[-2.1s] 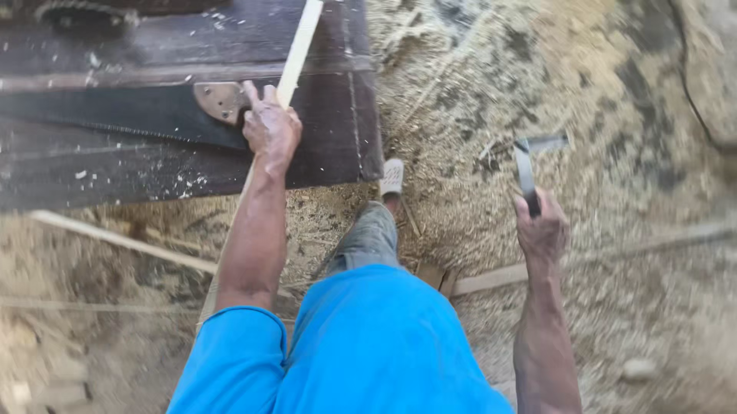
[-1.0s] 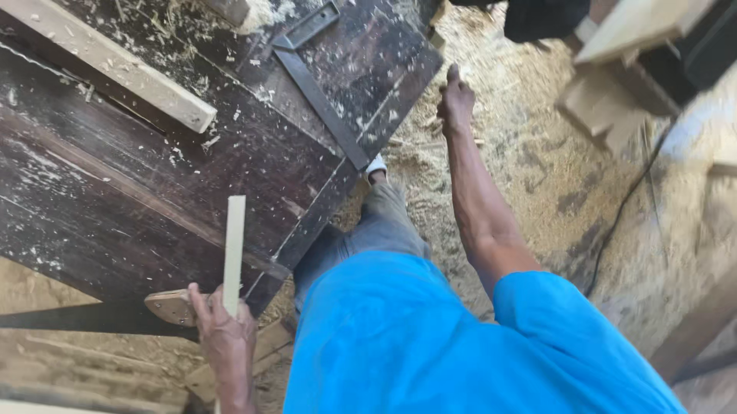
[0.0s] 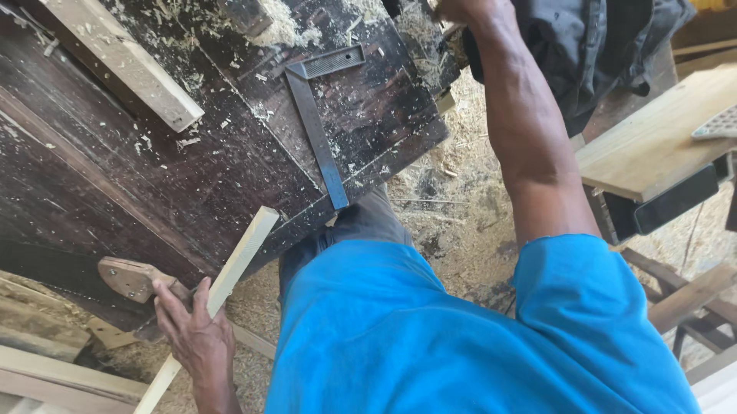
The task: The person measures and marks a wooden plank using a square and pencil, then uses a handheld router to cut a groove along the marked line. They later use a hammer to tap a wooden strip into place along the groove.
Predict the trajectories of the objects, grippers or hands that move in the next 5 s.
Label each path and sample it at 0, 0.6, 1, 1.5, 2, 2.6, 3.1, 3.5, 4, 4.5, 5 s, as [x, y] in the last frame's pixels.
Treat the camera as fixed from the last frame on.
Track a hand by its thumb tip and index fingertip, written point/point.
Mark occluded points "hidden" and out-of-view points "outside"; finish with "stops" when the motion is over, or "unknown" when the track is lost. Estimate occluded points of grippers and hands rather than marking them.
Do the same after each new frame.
long pale wooden strip: [200, 320] [203, 320] [210, 281] [200, 303] [194, 299] [203, 301] [205, 306] [191, 332] outside outside outside
hand saw with wooden handle: [55, 267] [67, 271] [75, 262] [67, 268] [68, 268] [72, 266] [72, 268] [64, 267] [27, 249] [30, 243] [30, 243]
left hand: [222, 308]/[207, 281] [217, 303]/[202, 277] [217, 284]/[201, 256] [217, 287]/[202, 257] [213, 285]/[201, 255] [227, 277]/[212, 250] [229, 285]/[214, 258] [231, 282]/[212, 259] [80, 201]/[42, 189] [7, 130]/outside outside
right hand: [431, 27]/[444, 8] [434, 44]/[441, 27] [434, 45]/[448, 32] [434, 36]/[446, 29] [425, 25]/[438, 29] [427, 29]/[431, 30] [434, 33]/[438, 28] [443, 26]/[447, 26] [357, 25]/[359, 29] [77, 125]/[10, 79] [59, 97]/outside

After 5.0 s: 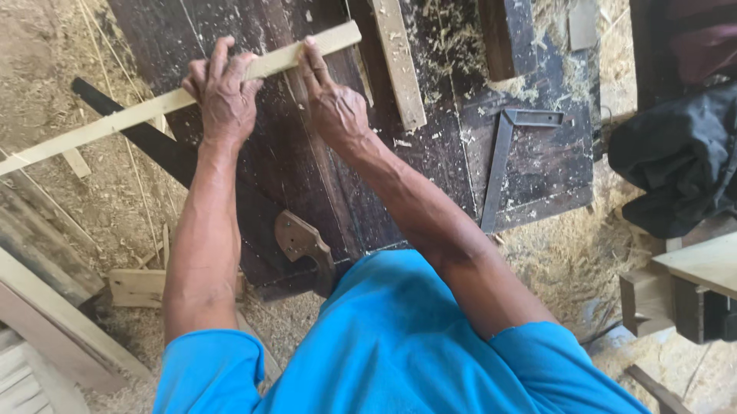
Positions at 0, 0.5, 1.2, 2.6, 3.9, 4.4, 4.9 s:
long pale wooden strip: [173, 101] [167, 87] [168, 80] [31, 285] [296, 272] [262, 294] [226, 317]
left hand: [273, 67]/[268, 34] [270, 53]/[266, 24] [264, 54]/[262, 22] outside [134, 170]/[120, 166] unknown
right hand: [317, 83]/[295, 26] [314, 75]/[290, 19] [312, 65]/[287, 8] [337, 204]/[319, 209] [490, 234]/[494, 245] [538, 192]/[549, 180] [540, 215]/[541, 219]

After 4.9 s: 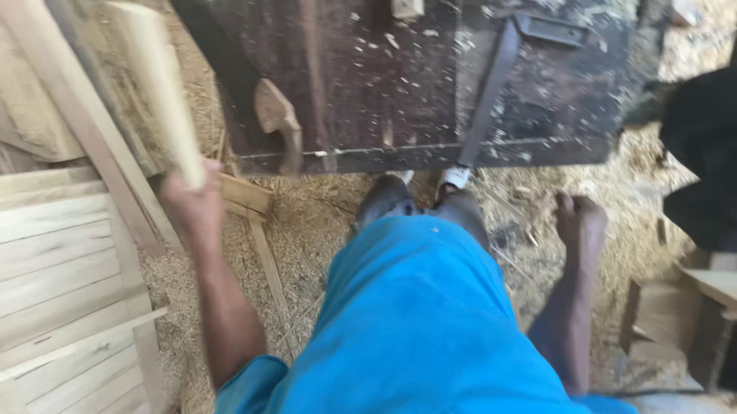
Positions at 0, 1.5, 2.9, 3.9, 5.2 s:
long pale wooden strip: [184, 161] [364, 236] outside outside outside
metal try square: [497, 71] [440, 329] outside outside outside
left hand: [208, 165]/[196, 161] [363, 257]/[366, 231] outside outside outside
right hand: [555, 190]/[557, 198] [413, 321]/[411, 316] outside outside outside

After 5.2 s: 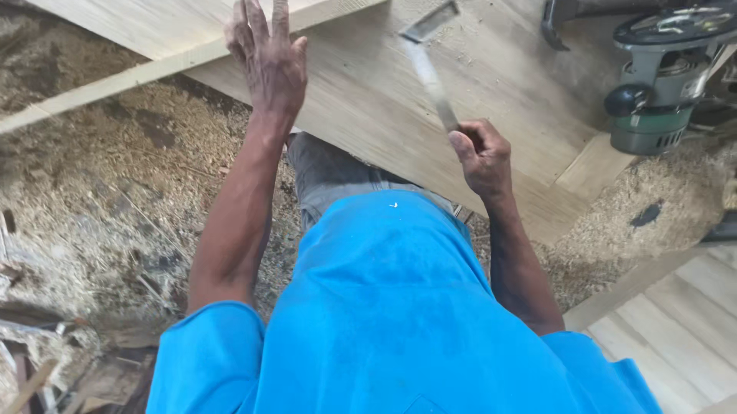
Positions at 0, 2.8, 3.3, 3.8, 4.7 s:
long pale wooden strip: [184, 60] hidden [232, 72] [232, 67] [228, 64]
metal try square: [424, 69] hidden [251, 56] [380, 38] [376, 4]
red and yellow pencil: hidden hidden [434, 21] [406, 47] [414, 8]
left hand: [306, 23]/outside [325, 39]/[315, 55] [324, 21]/[320, 45] [373, 18]/[339, 5] [363, 48]/[377, 27]
right hand: [450, 131]/[452, 129] [410, 8]/[417, 25] [414, 18]/[418, 26] [387, 44]/[383, 47] [409, 12]/outside

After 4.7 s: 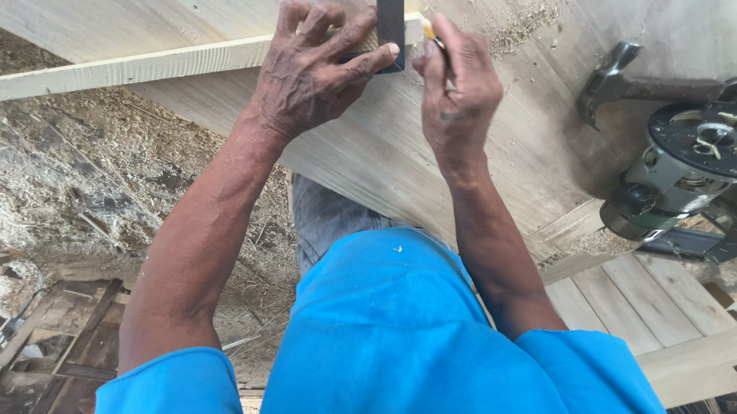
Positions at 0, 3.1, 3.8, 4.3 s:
long pale wooden strip: [179, 61] hidden [233, 54] [233, 54]
metal try square: [390, 23] hidden outside [504, 147]
right hand: [431, 47]/[434, 23] [458, 121]/[459, 112] [412, 283]/[406, 276] [477, 283]/[476, 275]

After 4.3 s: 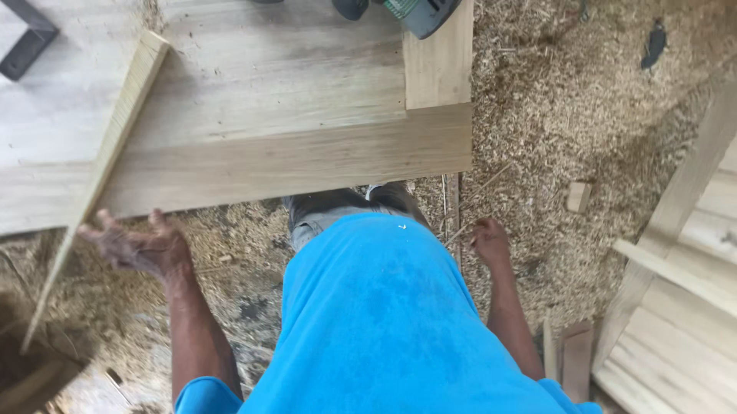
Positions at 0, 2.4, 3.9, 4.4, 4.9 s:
left hand: [152, 191]/[90, 194] [284, 309]/[280, 310] outside outside outside
right hand: [472, 219]/[470, 213] [286, 54]/[274, 34] [176, 375]/[181, 364] [170, 398]/[178, 385] outside

